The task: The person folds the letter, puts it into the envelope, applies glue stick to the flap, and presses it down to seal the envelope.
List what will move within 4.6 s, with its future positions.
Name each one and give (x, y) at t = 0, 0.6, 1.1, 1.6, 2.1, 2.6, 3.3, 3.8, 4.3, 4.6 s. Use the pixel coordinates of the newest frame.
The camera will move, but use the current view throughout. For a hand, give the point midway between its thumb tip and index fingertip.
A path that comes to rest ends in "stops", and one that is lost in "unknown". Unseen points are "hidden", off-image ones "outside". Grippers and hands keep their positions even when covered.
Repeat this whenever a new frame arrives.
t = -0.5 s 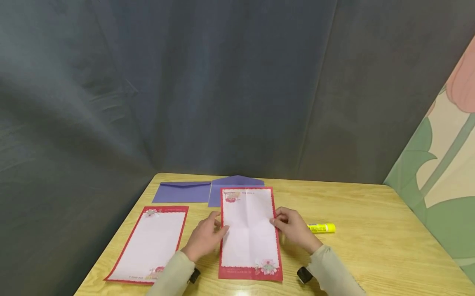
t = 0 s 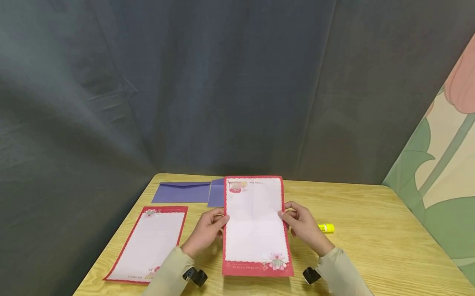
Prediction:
red-bordered letter paper with white back: (255, 224) (259, 233) (259, 240) (252, 238) (249, 240) (249, 235) (220, 236) (213, 236) (221, 237) (218, 234)
purple envelope: (217, 193) (217, 193) (217, 193) (217, 193) (217, 193) (217, 193) (217, 193) (235, 196) (247, 203) (253, 209)
left hand: (233, 219) (232, 217) (235, 219) (241, 219) (252, 216) (248, 228) (220, 222) (215, 224) (225, 236) (223, 245)
right hand: (284, 214) (285, 215) (284, 215) (276, 214) (264, 224) (268, 222) (261, 221) (260, 217) (272, 227) (276, 234)

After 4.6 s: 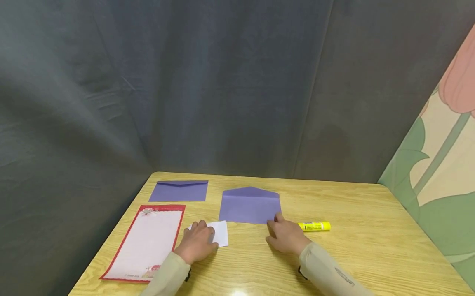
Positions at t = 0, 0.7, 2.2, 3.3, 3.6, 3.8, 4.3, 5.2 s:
red-bordered letter paper with white back: (216, 233) (210, 225) (201, 223) stops
purple envelope: (251, 206) (256, 220) stops
yellow glue stick: (315, 226) (315, 226) (301, 224) (267, 234) (267, 235) (268, 235) (277, 226) (269, 230)
left hand: (220, 243) (216, 235) (239, 234) (263, 234) (263, 236) (263, 239) (257, 234) (263, 240)
right hand: (273, 232) (284, 241) (309, 231) (271, 235) (271, 237) (271, 240) (278, 229) (266, 241)

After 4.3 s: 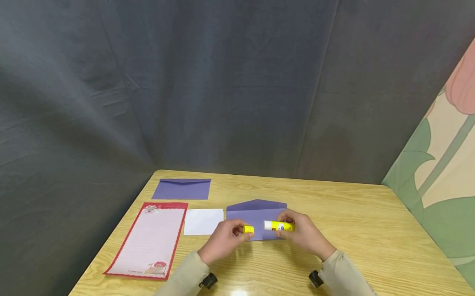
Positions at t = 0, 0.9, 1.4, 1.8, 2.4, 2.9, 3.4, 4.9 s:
yellow glue stick: (279, 226) (271, 231) (277, 232) (305, 222) (316, 221) (312, 209) (288, 207) (251, 215)
yellow glue stick cap: (249, 229) (257, 237) (265, 237) (295, 224) (307, 224) stops
left hand: (259, 233) (265, 239) (264, 241) (250, 241) (241, 242) (245, 247) (247, 246) (258, 213)
right hand: (280, 228) (267, 241) (274, 243) (302, 229) (314, 226) (314, 210) (289, 209) (259, 223)

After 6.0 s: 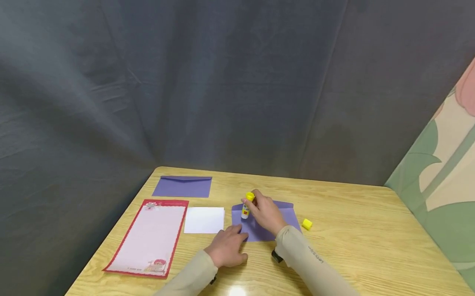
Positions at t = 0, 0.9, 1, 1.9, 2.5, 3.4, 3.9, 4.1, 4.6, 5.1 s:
yellow glue stick: (247, 206) (240, 207) (239, 208) (248, 210) (248, 210) (263, 211) (276, 210) (271, 211) (257, 208) (280, 206)
right hand: (250, 200) (242, 210) (243, 210) (250, 213) (252, 214) (266, 216) (278, 214) (273, 214) (260, 211) (282, 210)

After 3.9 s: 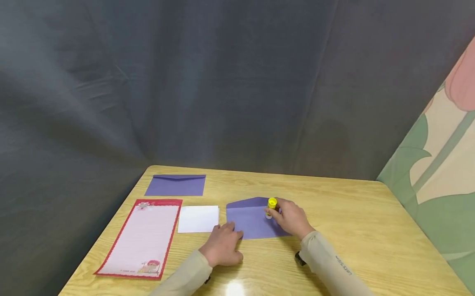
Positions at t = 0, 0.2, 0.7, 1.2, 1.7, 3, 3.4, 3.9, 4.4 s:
yellow glue stick: (271, 207) (265, 208) (251, 205) (274, 203) (273, 205) (277, 206) (288, 204) (260, 207) (241, 206)
right hand: (273, 212) (267, 211) (254, 209) (276, 207) (276, 208) (280, 209) (289, 207) (263, 211) (243, 210)

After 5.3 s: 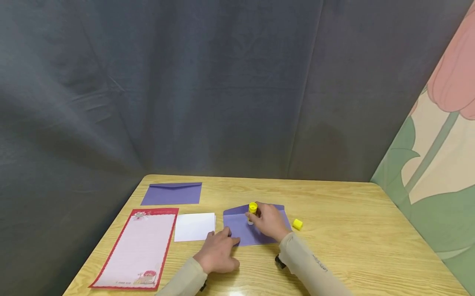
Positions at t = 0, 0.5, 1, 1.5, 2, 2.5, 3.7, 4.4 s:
yellow glue stick: (252, 212) (267, 211) (275, 207) (282, 212) (271, 212) (276, 210) (281, 211) (284, 210)
left hand: (243, 252) (244, 250) (242, 242) (239, 245) (239, 244) (238, 247) stops
right hand: (255, 216) (270, 214) (284, 211) (284, 212) (277, 215) (281, 214) (285, 213) (288, 213)

